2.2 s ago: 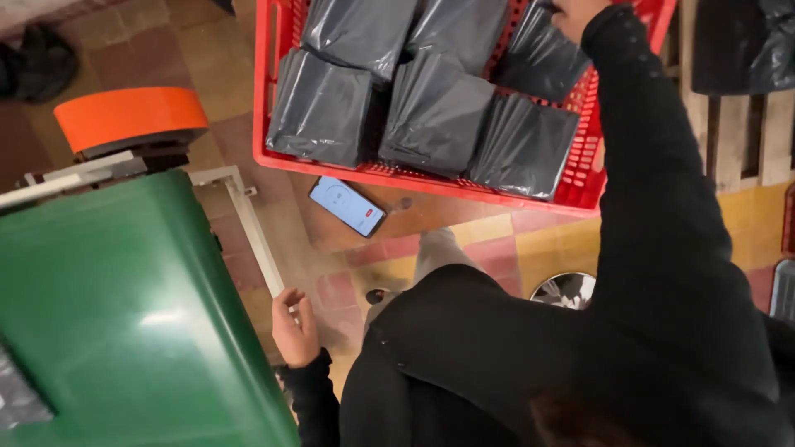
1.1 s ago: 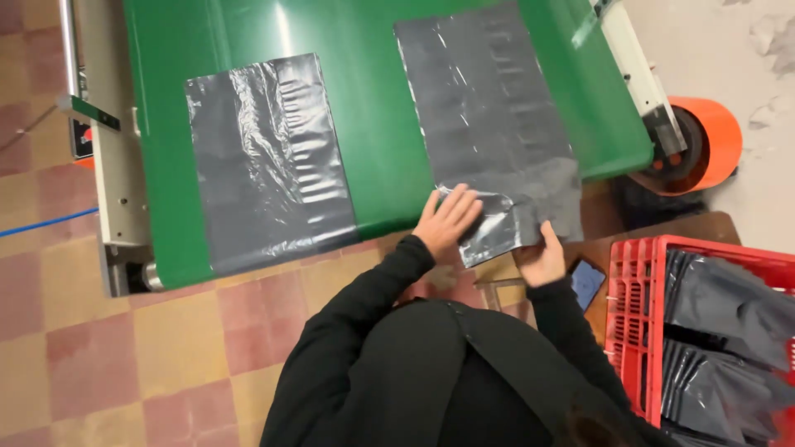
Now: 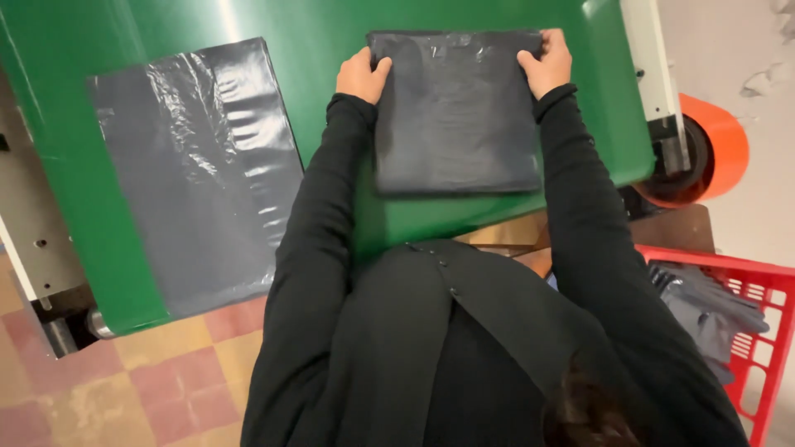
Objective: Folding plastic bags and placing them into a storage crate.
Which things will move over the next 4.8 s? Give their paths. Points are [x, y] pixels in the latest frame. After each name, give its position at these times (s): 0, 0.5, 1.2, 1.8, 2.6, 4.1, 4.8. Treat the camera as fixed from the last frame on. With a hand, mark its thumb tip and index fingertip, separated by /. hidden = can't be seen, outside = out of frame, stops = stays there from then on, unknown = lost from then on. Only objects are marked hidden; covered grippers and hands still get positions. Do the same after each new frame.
dark gray plastic bag: [457, 114] [455, 114] [449, 169] [475, 161] [467, 165] stops
dark gray plastic bag: [199, 180] [199, 180] [199, 180] [199, 180] [252, 219] [227, 144] [261, 152]
left hand: [389, 58]/[373, 63] [440, 102]/[413, 77] [395, 185]/[368, 145] [441, 146]/[436, 167] [297, 299]/[286, 306] [144, 164]/[118, 150] [173, 126]/[212, 119]
right hand: [521, 50]/[538, 40] [498, 62]/[510, 44] [513, 194]/[502, 180] [485, 205]/[478, 195] [414, 268]/[412, 259] [261, 63]/[273, 43] unknown

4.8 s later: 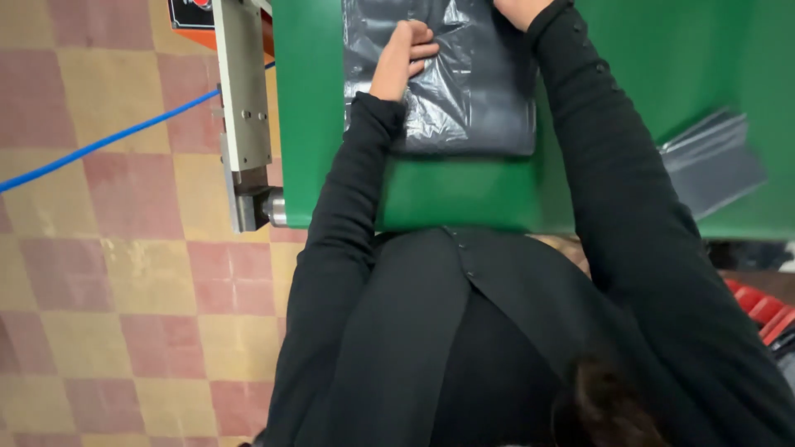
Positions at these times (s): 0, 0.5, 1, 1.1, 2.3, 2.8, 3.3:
dark gray plastic bag: [447, 75] [436, 108] [423, 59] [421, 60] [450, 148] [508, 152] [626, 223]
left hand: [398, 19]/[425, 22] [327, 69]/[345, 54] [318, 29]/[360, 38] [330, 23]/[371, 33] [421, 137]/[421, 140] [491, 132]/[474, 114] [640, 199]/[631, 171]

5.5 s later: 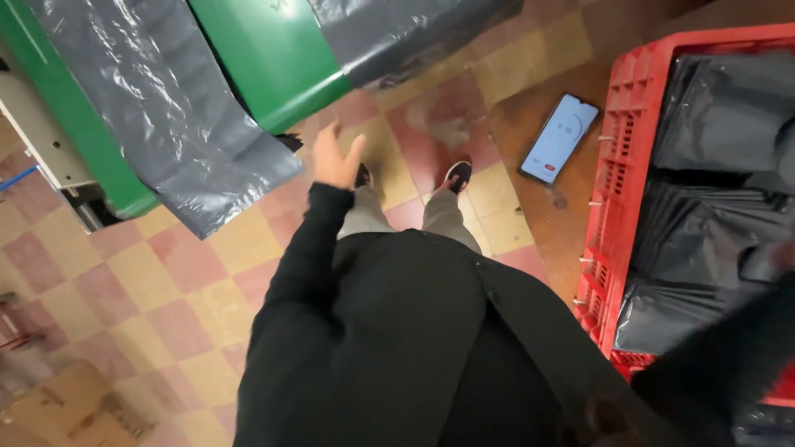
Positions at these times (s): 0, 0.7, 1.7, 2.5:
dark gray plastic bag: [410, 31] outside outside outside
left hand: [358, 137]/[336, 118] [306, 140]/[296, 143] outside [292, 36]/outside

